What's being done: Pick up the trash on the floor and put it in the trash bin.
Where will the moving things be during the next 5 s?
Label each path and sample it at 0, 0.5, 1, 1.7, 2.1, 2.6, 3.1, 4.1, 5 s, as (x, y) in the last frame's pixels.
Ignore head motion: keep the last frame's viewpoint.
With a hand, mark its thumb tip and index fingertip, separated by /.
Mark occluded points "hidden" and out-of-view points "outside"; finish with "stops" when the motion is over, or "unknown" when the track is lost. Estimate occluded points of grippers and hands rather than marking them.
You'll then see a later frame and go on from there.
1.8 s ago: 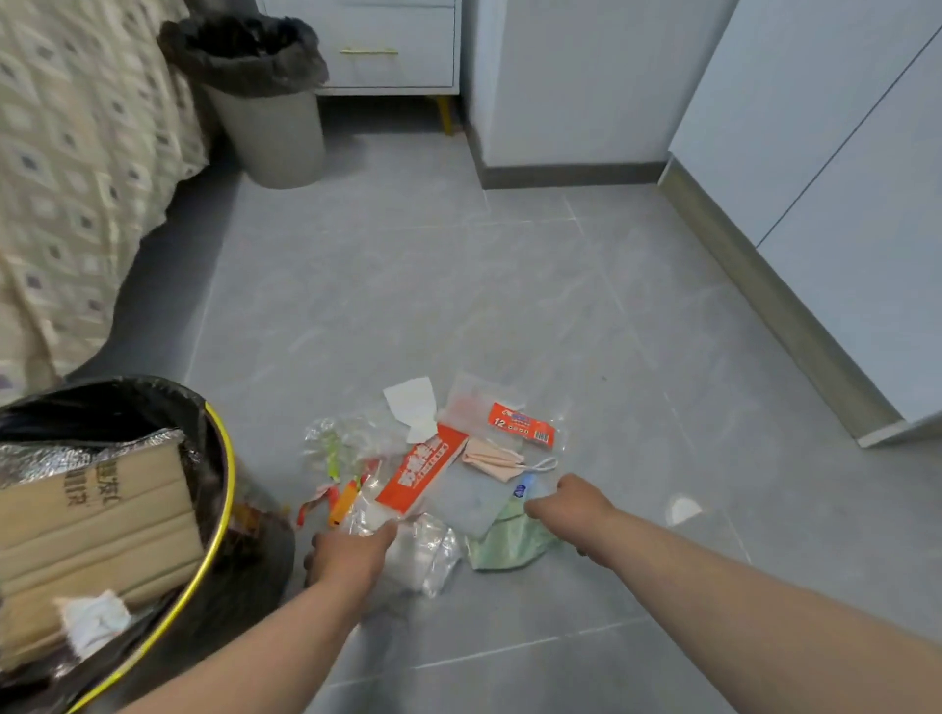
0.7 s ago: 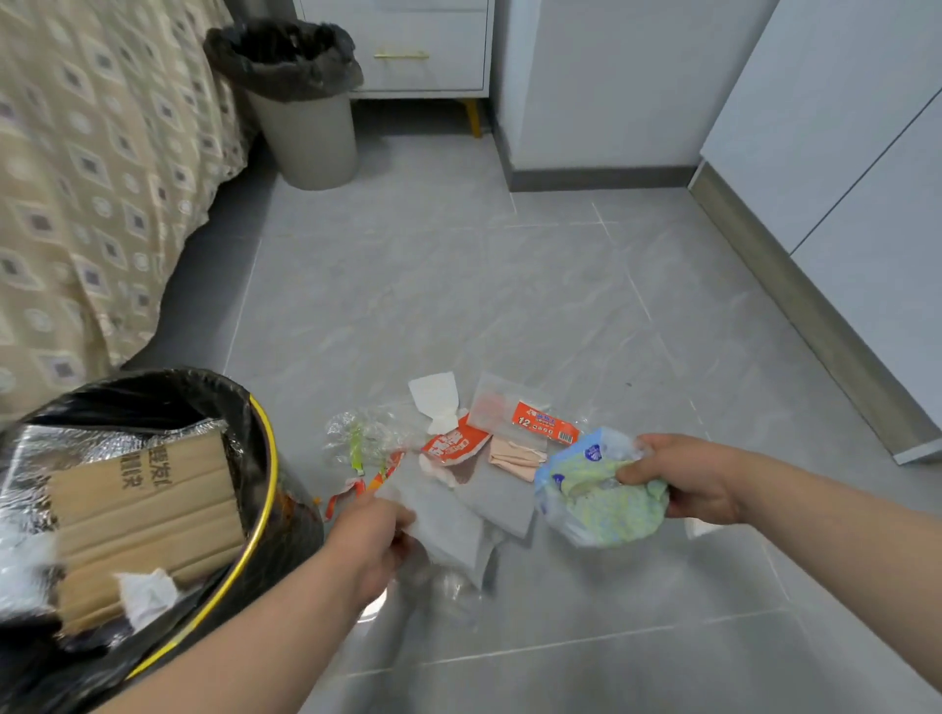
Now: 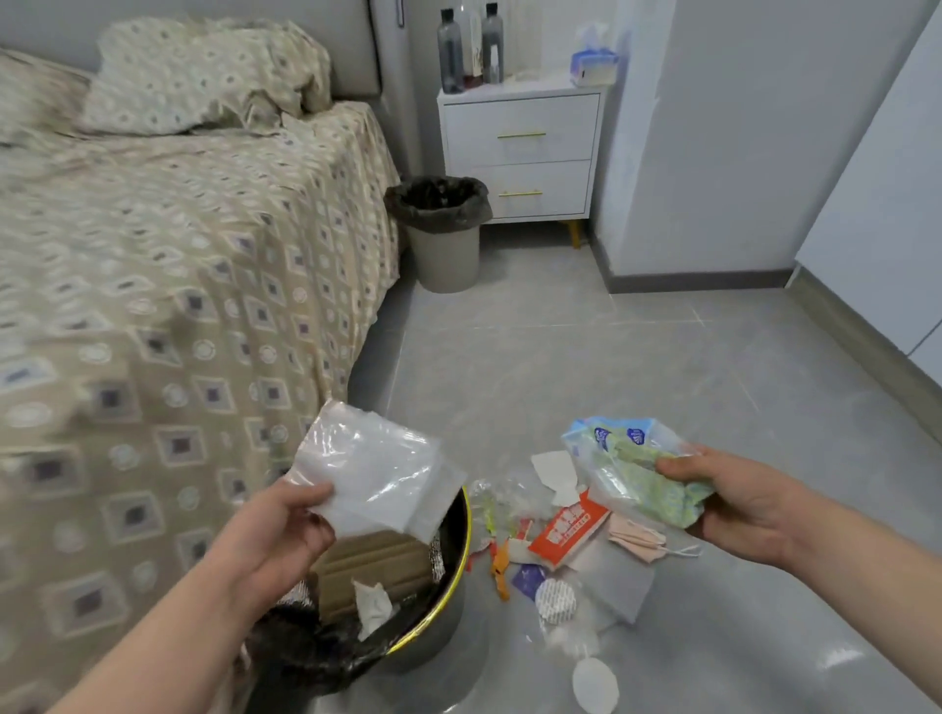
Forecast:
translucent white plastic bag: (375, 471) (386, 507) (386, 507) (386, 507) (386, 507) (386, 507) (386, 507) hidden hidden
blue and green plastic package: (637, 468) (614, 496) (390, 460) (362, 557) (393, 568) stops
long red wrapper with scraps: (568, 530) (568, 530) (568, 530) (568, 530) (568, 530) (568, 530) (577, 544) (444, 433) (432, 485)
white round pad with clear bag: (595, 685) (595, 685) (595, 685) (595, 685) (595, 685) (595, 685) (599, 697) (673, 534) (558, 505)
left hand: (338, 492)/(346, 465) (318, 525)/(291, 489) (326, 620)/(285, 533) (348, 586)/(319, 526) (591, 610)/(582, 562) (583, 545)/(529, 508) (538, 577)/(544, 580) (417, 492)/(421, 490) (300, 556)/(280, 509)
right hand: (653, 473)/(623, 449) (622, 494)/(600, 480) (395, 476)/(377, 457) (382, 524)/(395, 543) (631, 641)/(622, 606) outside/(598, 651) outside (650, 529)/(645, 512) (532, 525)/(549, 521)

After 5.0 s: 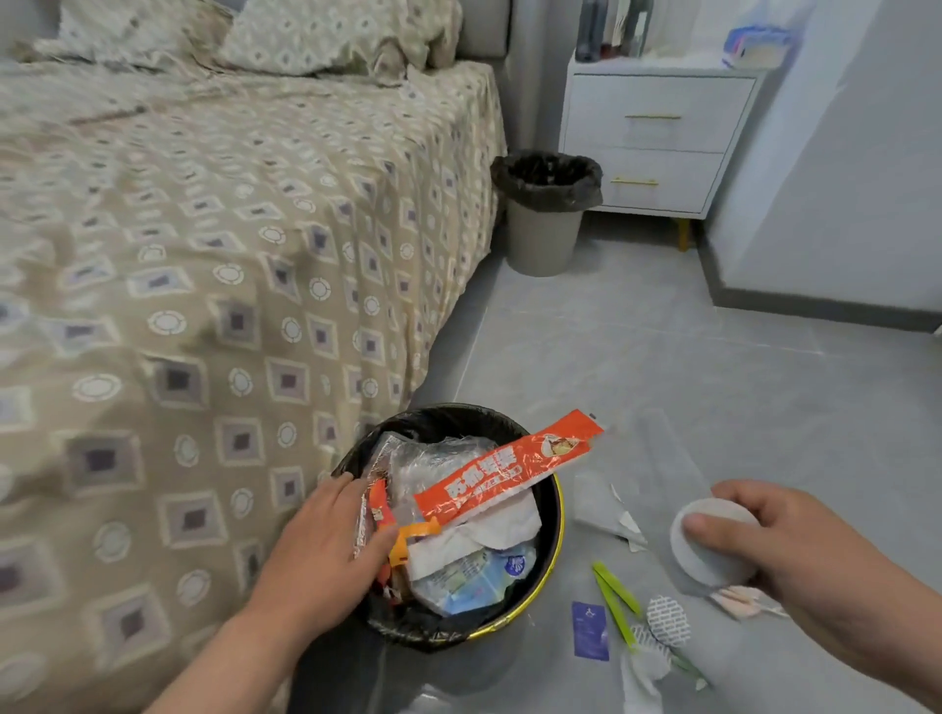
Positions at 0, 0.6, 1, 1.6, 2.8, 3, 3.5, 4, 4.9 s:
white round pad with clear bag: (709, 537) (451, 492) (440, 501) (454, 518) (454, 518) (454, 518) (454, 518) (454, 518) hidden
green strip and white paper scraps: (630, 626) (630, 626) (630, 626) (630, 626) (638, 637) (691, 602) (447, 478) (476, 476) (476, 476)
frosted plastic pouch with disc: (733, 625) (733, 625) (733, 625) (733, 625) (750, 600) (799, 548) (740, 525) (557, 484) (444, 558)
pink face mask: (739, 601) (739, 601) (739, 601) (739, 601) (722, 581) (756, 596) (726, 620) stops
left hand: (393, 521)/(370, 465) (382, 549)/(349, 468) (384, 560)/(349, 473) (686, 692)/(679, 597) (620, 635)/(625, 634) (667, 583)/(683, 580) (446, 488)/(460, 486) (412, 546)/(375, 452) (572, 513)/(527, 438)
right hand: (677, 553)/(693, 552) (403, 545)/(436, 504) (430, 561)/(439, 506) (770, 677)/(763, 630) (762, 619)/(758, 635) (813, 573)/(833, 591) (759, 541)/(762, 555) (573, 506)/(583, 523) (626, 492)/(604, 499)

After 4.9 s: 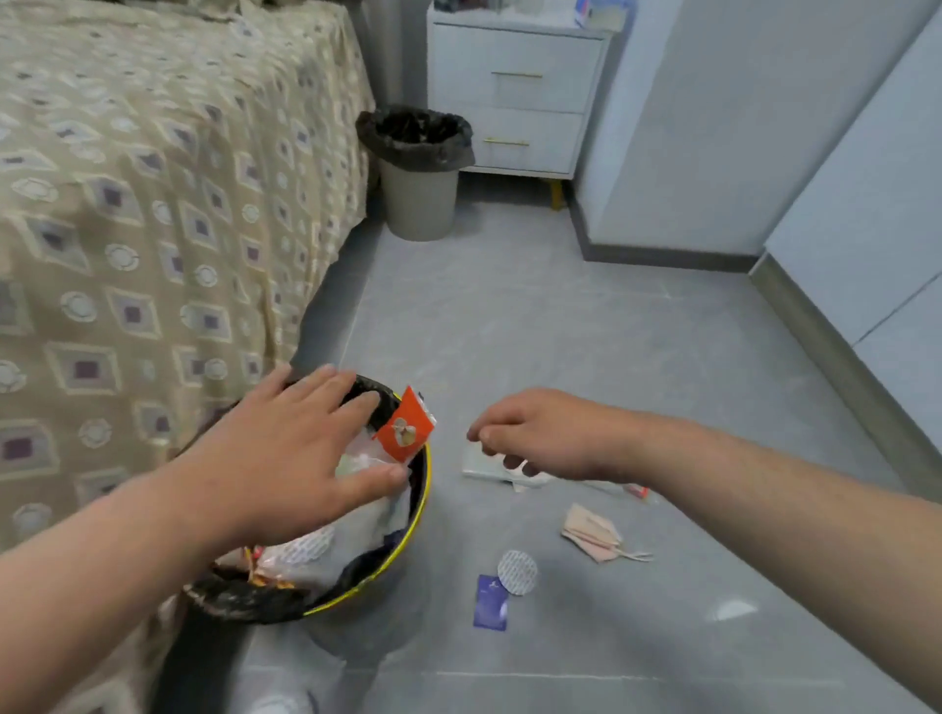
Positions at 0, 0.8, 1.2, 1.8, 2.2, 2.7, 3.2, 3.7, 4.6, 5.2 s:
patterned round seal and purple sachet: (509, 581) (509, 581) (520, 594) (518, 605) (518, 612) (539, 572) (335, 474) (332, 535) stops
pink face mask: (592, 533) (592, 533) (606, 547) (605, 552) (603, 553) (597, 554) (499, 460) (390, 430) (326, 490) hidden
left hand: (412, 463)/(386, 399) (508, 611)/(555, 573) (486, 687)/(521, 630) (495, 665)/(519, 629) (503, 623)/(516, 603) (528, 578)/(531, 570) (346, 495)/(336, 483) (305, 523)/(284, 468) (284, 525)/(272, 473) (606, 499)/(580, 446)
right hand: (483, 438)/(467, 449) (598, 564)/(594, 502) (626, 572)/(610, 558) (627, 577)/(613, 565) (623, 579)/(612, 567) (617, 576)/(605, 565) (520, 484)/(510, 477) (408, 451)/(389, 444) (320, 516)/(328, 453) (669, 462)/(662, 436)

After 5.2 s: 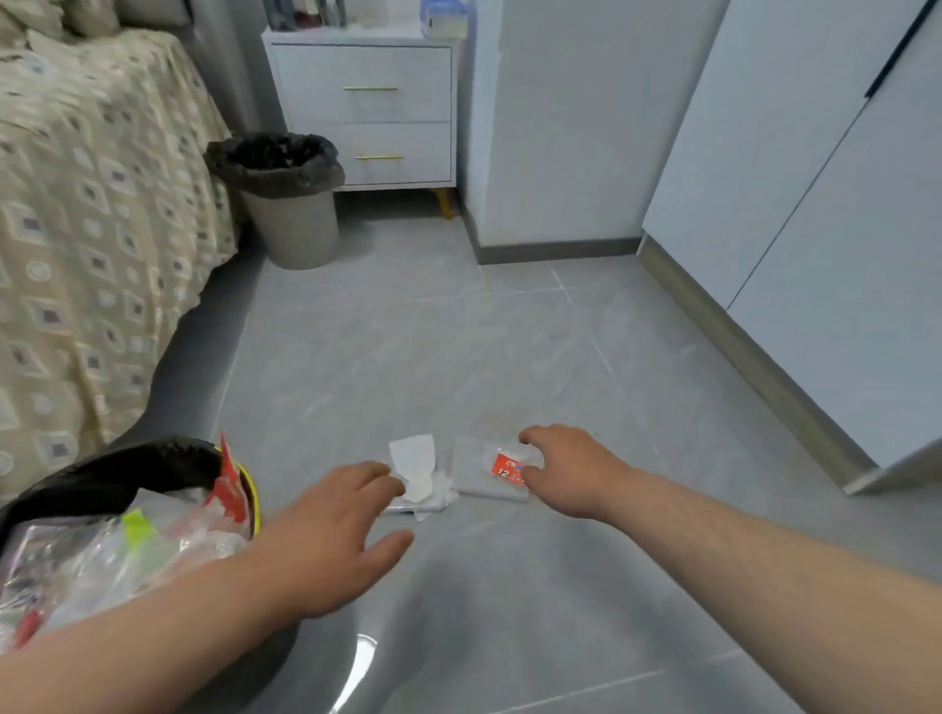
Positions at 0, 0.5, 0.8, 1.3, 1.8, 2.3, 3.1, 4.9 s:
white tissue with clear wrapper: (414, 468) (414, 468) (415, 467) (408, 484) (412, 467) (224, 391) (151, 529) (151, 529)
clear bag with red label: (496, 468) (496, 468) (498, 467) (489, 473) (507, 478) (448, 409) (297, 492) (4, 596)
left hand: (411, 534)/(413, 472) (437, 503)/(418, 447) (420, 508)/(421, 497) (398, 501)/(404, 500) (405, 485)/(418, 483) (189, 441)/(234, 418) (13, 678)/(12, 592) (353, 465)/(346, 388)
right hand: (523, 465)/(521, 437) (528, 511)/(529, 488) (508, 486)/(522, 459) (495, 506)/(498, 481) (535, 497)/(532, 485) (480, 438)/(481, 441) (336, 520)/(318, 504) (412, 539)/(416, 496)

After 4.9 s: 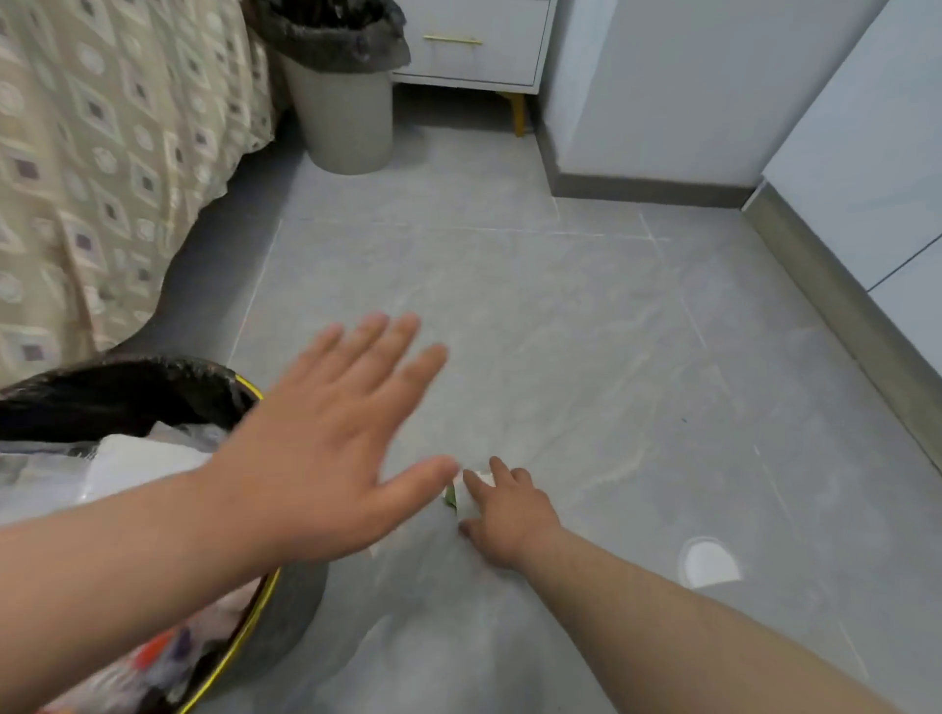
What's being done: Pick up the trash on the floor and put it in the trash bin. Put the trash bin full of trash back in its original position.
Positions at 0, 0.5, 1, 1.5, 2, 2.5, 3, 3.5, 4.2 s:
black trash bin with gold rim: (132, 486) (132, 486) (132, 486) (132, 486) (159, 553) (362, 381) hidden hidden hidden
small white and green packet: (462, 493) (511, 504) (526, 397) (106, 489) outside stops
left hand: (441, 447)/(431, 325) (455, 601)/(422, 500) (450, 438)/(450, 455) outside outside (122, 308)/(152, 265) unknown
right hand: (462, 517)/(468, 464) (534, 514)/(523, 507) (526, 385)/(558, 439) (8, 531)/(14, 460) (247, 445)/(203, 422) (496, 273)/(461, 253) unknown

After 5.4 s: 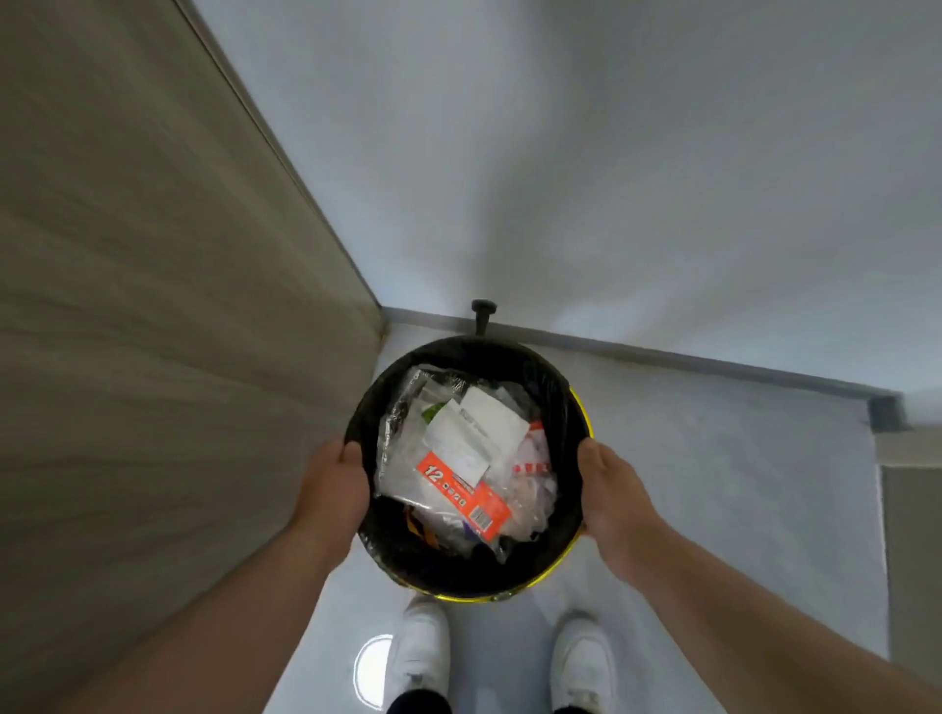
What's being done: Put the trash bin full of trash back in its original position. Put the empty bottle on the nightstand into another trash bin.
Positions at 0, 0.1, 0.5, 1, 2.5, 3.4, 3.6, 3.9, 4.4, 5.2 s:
black trash bin with gold rim: (468, 468) (454, 441) (440, 401) (441, 404) hidden hidden hidden hidden hidden hidden
left hand: (346, 443)/(364, 448) (340, 416)/(353, 422) (341, 379)/(351, 391) (351, 375)/(355, 378) unknown
right hand: (584, 440)/(554, 466) (557, 420)/(536, 444) (528, 388)/(510, 406) (528, 391)/(517, 402) unknown

